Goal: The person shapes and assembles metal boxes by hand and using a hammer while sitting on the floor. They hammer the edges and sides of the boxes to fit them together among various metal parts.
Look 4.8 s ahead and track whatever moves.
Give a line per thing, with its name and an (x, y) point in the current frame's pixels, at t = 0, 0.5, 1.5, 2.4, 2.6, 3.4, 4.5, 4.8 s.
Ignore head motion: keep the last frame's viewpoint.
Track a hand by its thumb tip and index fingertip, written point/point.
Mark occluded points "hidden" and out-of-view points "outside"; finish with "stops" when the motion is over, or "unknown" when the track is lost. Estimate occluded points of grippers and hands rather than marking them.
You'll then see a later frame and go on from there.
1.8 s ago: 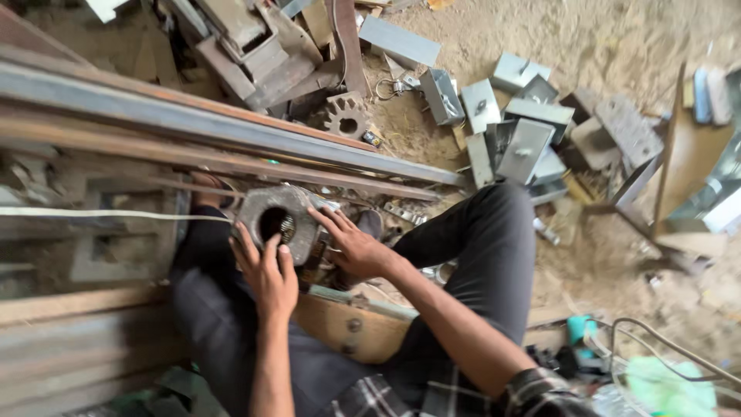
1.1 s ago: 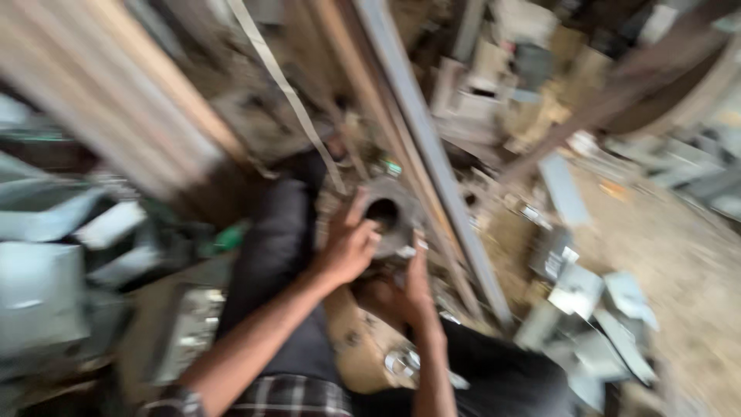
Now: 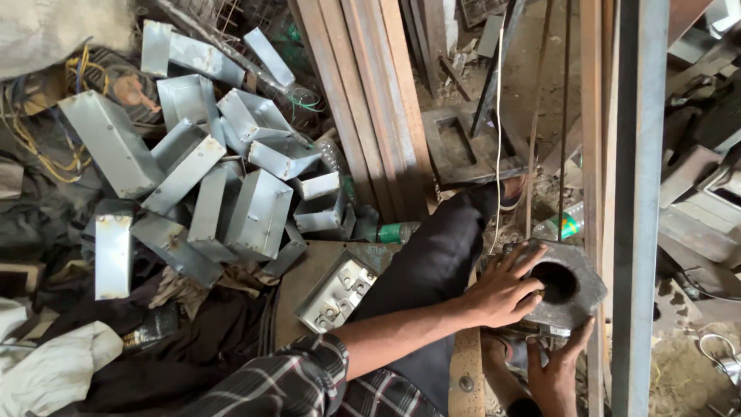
open galvanized metal box: hidden hidden hidden hidden hidden (575, 274) (598, 302) (605, 311)
left hand: (534, 301)/(534, 288) (530, 302)/(529, 291) (576, 211)/(576, 212) (543, 175)/(527, 184) (473, 180)/(459, 184) (550, 313)/(526, 280) (547, 295)/(552, 280) (559, 316)/(551, 285)
right hand: (527, 340)/(590, 316) (528, 342)/(590, 319) (563, 375)/(590, 379) (542, 370)/(551, 369) (539, 371)/(554, 373) (527, 363)/(540, 365) (543, 355)/(551, 373) (555, 364)/(565, 367)

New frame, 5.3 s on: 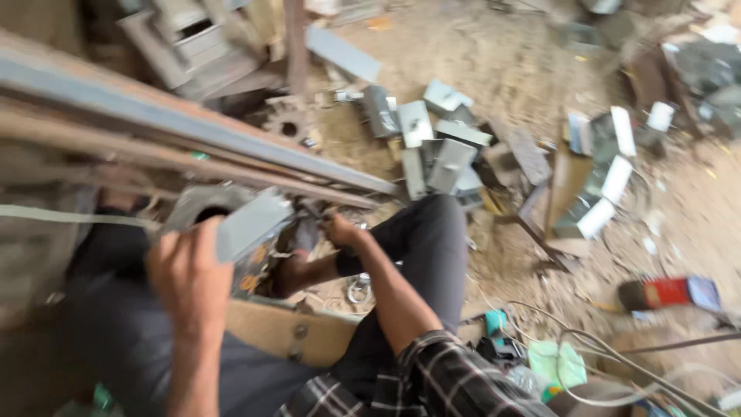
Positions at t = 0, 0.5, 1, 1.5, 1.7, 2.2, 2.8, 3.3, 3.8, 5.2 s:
open galvanized metal box: (251, 225) (225, 218) (169, 227) (176, 226) (178, 226) (179, 233) (190, 223) (178, 223) (180, 227) (159, 247)
short-handled steel hammer: (313, 213) (320, 216) (297, 191) (233, 189) (231, 190) (222, 199) (210, 189) (269, 178) (278, 236) (216, 140)
left hand: (211, 243)/(216, 222) (242, 244)/(196, 234) (195, 230)/(133, 221) (148, 209)/(141, 191) (152, 216)/(157, 194) (158, 216)/(150, 190) (161, 211)/(163, 194) (147, 210)/(138, 180) (166, 215)/(160, 222) (134, 245)/(133, 244)
right hand: (317, 222)/(319, 222) (324, 236)/(330, 238) (330, 218)/(325, 207) (253, 216)/(255, 223) (250, 228)/(254, 219) (243, 227)/(242, 206) (230, 218)/(239, 202) (274, 214)/(272, 213) (283, 250)/(275, 239) (235, 199)/(234, 185)

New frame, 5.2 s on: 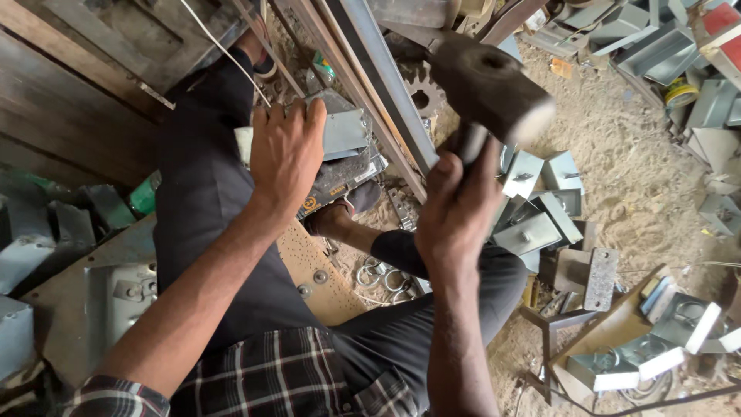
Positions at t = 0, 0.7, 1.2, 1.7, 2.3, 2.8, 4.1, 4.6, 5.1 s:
open galvanized metal box: (324, 136) (321, 137) (323, 136) (326, 136) (324, 137) (329, 128) (304, 126) (312, 106) (313, 108)
short-handled steel hammer: (486, 102) (469, 84) (459, 86) (408, 130) (388, 179) (359, 180) (363, 171) (360, 171) (358, 175)
left hand: (310, 119)/(310, 118) (309, 119)/(311, 109) (309, 122)/(310, 104) (311, 119)/(309, 110) (308, 111)/(307, 98) (344, 147)/(331, 100) (342, 169)/(274, 94) (345, 161)/(284, 79) (345, 159)/(292, 79)
right hand: (457, 162)/(452, 146) (441, 154)/(449, 124) (440, 158)/(431, 158) (405, 181)/(421, 159) (375, 204)/(389, 190) (357, 200)/(369, 198) (360, 193)/(370, 178) stops

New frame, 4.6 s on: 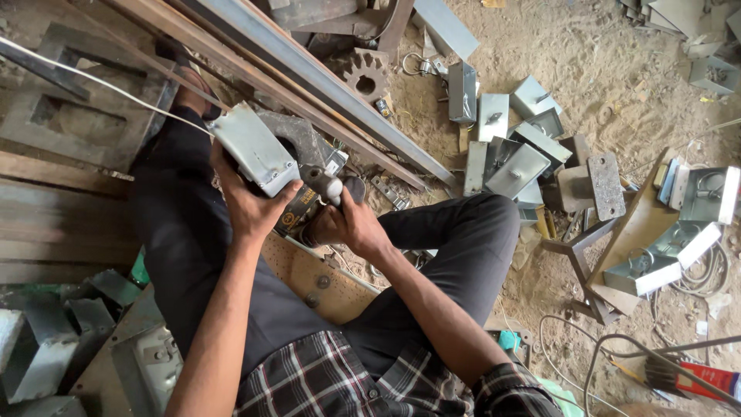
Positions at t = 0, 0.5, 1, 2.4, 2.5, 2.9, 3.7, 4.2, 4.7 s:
open galvanized metal box: (254, 149) (255, 151) (252, 153) (256, 151) (253, 150) (269, 156) (272, 162) (262, 163) (246, 152)
left hand: (302, 186)/(219, 135) (301, 185)/(226, 133) (299, 189)/(232, 137) (302, 190)/(231, 135) (298, 191)/(231, 140) (303, 180)/(263, 139) (312, 200)/(257, 148) (303, 202)/(249, 140) (290, 191)/(228, 132)
right hand: (330, 209)/(338, 187) (330, 210)/(339, 189) (327, 213)/(339, 189) (329, 212)/(338, 196) (326, 214)/(336, 200) (348, 203)/(355, 191) (339, 218)/(346, 194) (332, 216)/(339, 209) (328, 215)/(338, 203)

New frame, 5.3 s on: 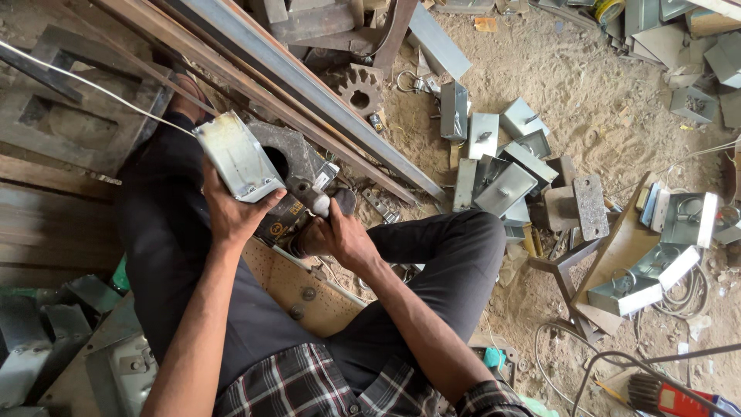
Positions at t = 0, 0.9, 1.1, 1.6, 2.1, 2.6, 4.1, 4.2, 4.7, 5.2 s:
short-handled steel hammer: (314, 199) (314, 199) (314, 198) (315, 199) (313, 199) (313, 199) (252, 137) (257, 137) (244, 142) (301, 124)
left hand: (285, 192)/(223, 139) (285, 193)/(216, 138) (285, 194)/(217, 138) (286, 193)/(221, 141) (287, 192)/(222, 139) (286, 192)/(221, 138) (233, 175)/(202, 152) (231, 174)/(200, 155) (224, 162)/(205, 151) (227, 184)/(201, 159)
right hand: (317, 219)/(327, 205) (318, 218)/(327, 206) (318, 219)/(328, 205) (318, 218)/(327, 205) (318, 219)/(326, 202) (317, 219)/(327, 203) (275, 185)/(267, 137) (281, 188)/(271, 140) (275, 192)/(268, 148) (331, 195)/(329, 151)

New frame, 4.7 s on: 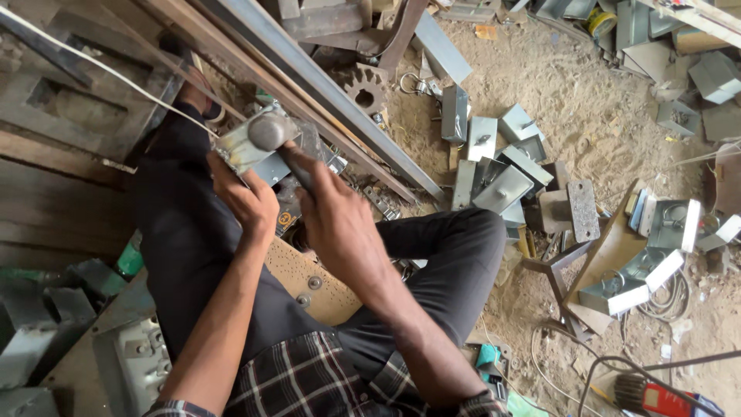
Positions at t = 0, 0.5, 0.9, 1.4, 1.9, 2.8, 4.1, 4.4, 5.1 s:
open galvanized metal box: (255, 147) (262, 155) (268, 156) (266, 160) (262, 159) (271, 155) (282, 158) (283, 159) (264, 143)
short-handled steel hammer: (277, 140) (338, 126) (283, 162) (319, 150) (317, 149) (279, 189) (351, 104) (312, 124) (378, 116)
left hand: (240, 158)/(221, 146) (242, 181)/(218, 153) (248, 180)/(223, 160) (248, 183)/(219, 163) (251, 189)/(218, 163) (252, 181)/(227, 161) (267, 191)/(224, 161) (267, 189)/(231, 161) (267, 163)/(245, 168)
right hand: (304, 192)/(300, 147) (365, 197)/(364, 154) (312, 210)/(301, 179) (344, 211)/(345, 171) (345, 214)/(349, 185) (315, 238)/(307, 205) (362, 176)/(366, 145) (350, 177)/(351, 148) (385, 175)/(406, 153)

